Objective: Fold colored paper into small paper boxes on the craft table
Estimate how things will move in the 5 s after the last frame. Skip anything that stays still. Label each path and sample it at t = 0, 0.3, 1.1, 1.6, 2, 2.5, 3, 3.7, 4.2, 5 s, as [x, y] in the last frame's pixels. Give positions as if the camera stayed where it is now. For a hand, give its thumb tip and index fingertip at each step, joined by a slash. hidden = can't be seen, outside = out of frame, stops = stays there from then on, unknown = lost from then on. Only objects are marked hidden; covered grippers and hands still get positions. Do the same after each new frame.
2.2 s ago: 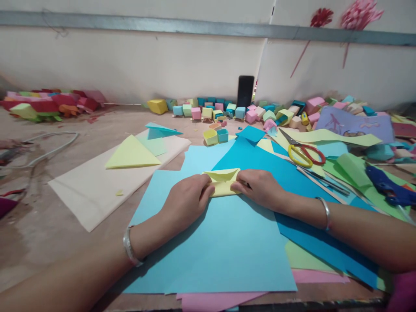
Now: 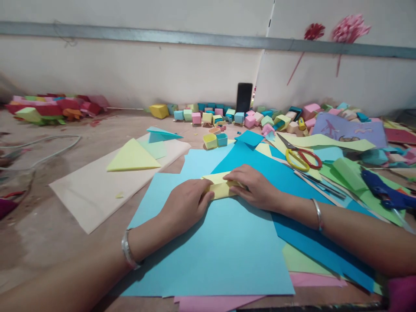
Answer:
yellow folded paper: [220, 185] [220, 184] [222, 185] [220, 175] [223, 169] [222, 167] [222, 167] [216, 194] [219, 182] [218, 181]
left hand: [210, 192]/[210, 189] [210, 192]/[208, 185] [210, 192]/[212, 192] [209, 188]/[207, 188] [215, 189]/[208, 179] [212, 185]/[210, 187] [214, 188]/[213, 188] [216, 192]/[208, 184] [212, 188]/[216, 182] [216, 190]/[212, 172]
right hand: [230, 187]/[224, 181] [231, 183]/[229, 171] [232, 186]/[235, 187] [233, 182]/[236, 183] [236, 177]/[241, 178] [237, 186]/[237, 183] [238, 180]/[238, 181] [234, 199]/[232, 199] [234, 185]/[243, 184] [234, 184]/[234, 175]

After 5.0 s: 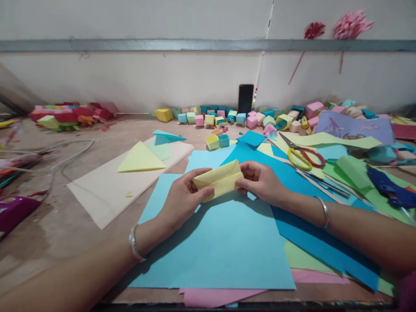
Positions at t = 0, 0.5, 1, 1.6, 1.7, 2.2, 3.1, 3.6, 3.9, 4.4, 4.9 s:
yellow folded paper: [220, 180] [224, 183] [225, 186] [225, 178] [225, 168] [208, 186] [234, 182] [237, 188] [239, 189] [239, 190] [238, 184]
left hand: [218, 188]/[214, 172] [219, 190]/[218, 184] [217, 189]/[222, 183] [208, 179]/[213, 169] [209, 179]/[218, 168] [217, 193]/[227, 178] [226, 191]/[242, 172] [230, 200]/[246, 178] [234, 200]/[250, 185] [236, 200]/[250, 187] [235, 194]/[246, 185]
right hand: [235, 183]/[235, 174] [236, 182]/[235, 178] [238, 182]/[233, 179] [244, 177]/[239, 173] [246, 174]/[241, 169] [236, 204]/[220, 209] [252, 186]/[245, 183] [253, 197]/[246, 193] [254, 197]/[249, 195] [253, 199]/[249, 198] [250, 196]/[250, 188]

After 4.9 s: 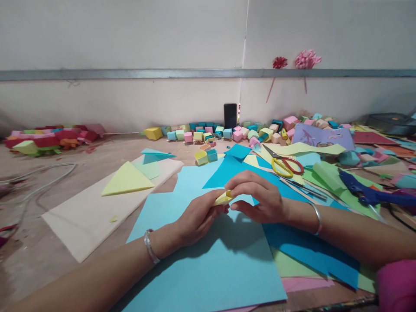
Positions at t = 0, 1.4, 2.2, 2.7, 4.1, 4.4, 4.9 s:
yellow folded paper: [224, 198] [221, 192] [221, 189] [220, 192] [222, 203] [221, 203] [217, 203]
left hand: [223, 208]/[233, 198] [218, 202]/[228, 195] [215, 196]/[224, 187] [219, 199]/[226, 188] [222, 203]/[222, 206] [223, 203]/[223, 205] [228, 208]/[222, 199]
right hand: [234, 209]/[233, 201] [235, 196]/[234, 195] [233, 187]/[229, 187] [233, 188]/[232, 193] [229, 202]/[228, 202] [229, 202]/[227, 203] [232, 191]/[232, 196]

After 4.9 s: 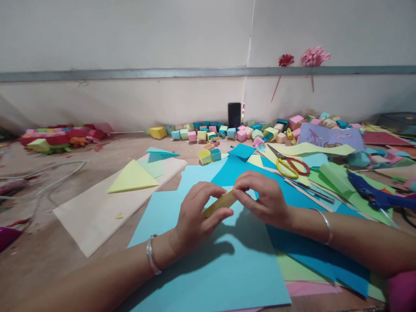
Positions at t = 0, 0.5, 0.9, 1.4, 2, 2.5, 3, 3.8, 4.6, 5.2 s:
yellow folded paper: [221, 203] [227, 194] [226, 204] [226, 210] [217, 208] [234, 236] [236, 221] [226, 194] [227, 182] [227, 183]
left hand: [233, 207]/[226, 199] [225, 194]/[222, 198] [228, 197]/[224, 205] [230, 202]/[224, 209] [224, 192]/[216, 198] [232, 201]/[225, 209] [228, 193]/[220, 205] [216, 181]/[212, 184] [218, 189]/[220, 190] [220, 191]/[222, 193]
right hand: [236, 191]/[236, 196] [237, 182]/[237, 185] [231, 196]/[232, 196] [228, 200]/[231, 200] [225, 196]/[231, 197] [224, 209]/[244, 217] [226, 202]/[243, 211] [232, 198]/[228, 189] [238, 188]/[241, 176] [235, 186]/[243, 184]

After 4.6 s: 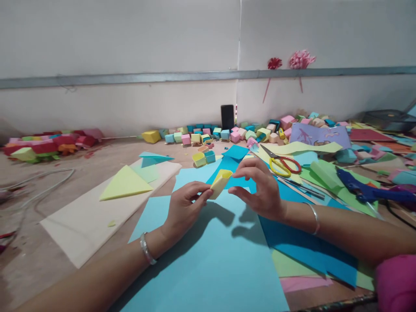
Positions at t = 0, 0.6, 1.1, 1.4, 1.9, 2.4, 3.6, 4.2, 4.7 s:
yellow folded paper: [220, 184] [220, 185] [220, 183] [221, 183] [220, 184] [221, 183] [222, 197] stops
left hand: [212, 192]/[214, 192] [213, 194]/[216, 195] [209, 192]/[213, 189] [208, 191]/[212, 189] [208, 191]/[212, 188] [209, 191]/[213, 189] [220, 200]/[219, 200] stops
right hand: [230, 190]/[232, 178] [227, 188]/[235, 185] [227, 187]/[234, 185] [228, 185]/[234, 185] [226, 187]/[234, 188] [228, 186]/[229, 186] [227, 185]/[231, 184] [229, 186]/[227, 183] [230, 181]/[230, 180]

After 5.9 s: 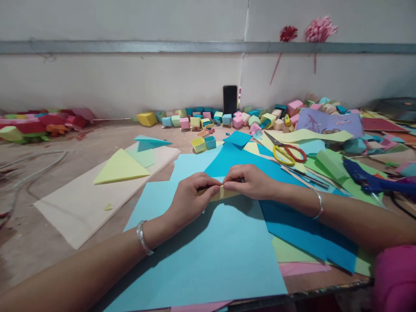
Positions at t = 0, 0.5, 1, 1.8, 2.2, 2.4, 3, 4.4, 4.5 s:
yellow folded paper: [222, 193] [222, 190] [225, 193] [231, 189] [231, 189] [230, 191] [235, 189] stops
left hand: [219, 187]/[223, 188] [215, 184]/[215, 188] [215, 191]/[219, 188] [220, 191]/[236, 191] [219, 190]/[236, 189] [223, 190]/[233, 189] [221, 188]/[235, 185] stops
right hand: [224, 186]/[224, 191] [234, 181]/[235, 186] [234, 186]/[237, 188] [234, 185]/[236, 183] [235, 184]/[236, 183] [237, 183]/[235, 183] [243, 179]/[241, 180] [320, 164]/[316, 166] [306, 169]/[302, 167]

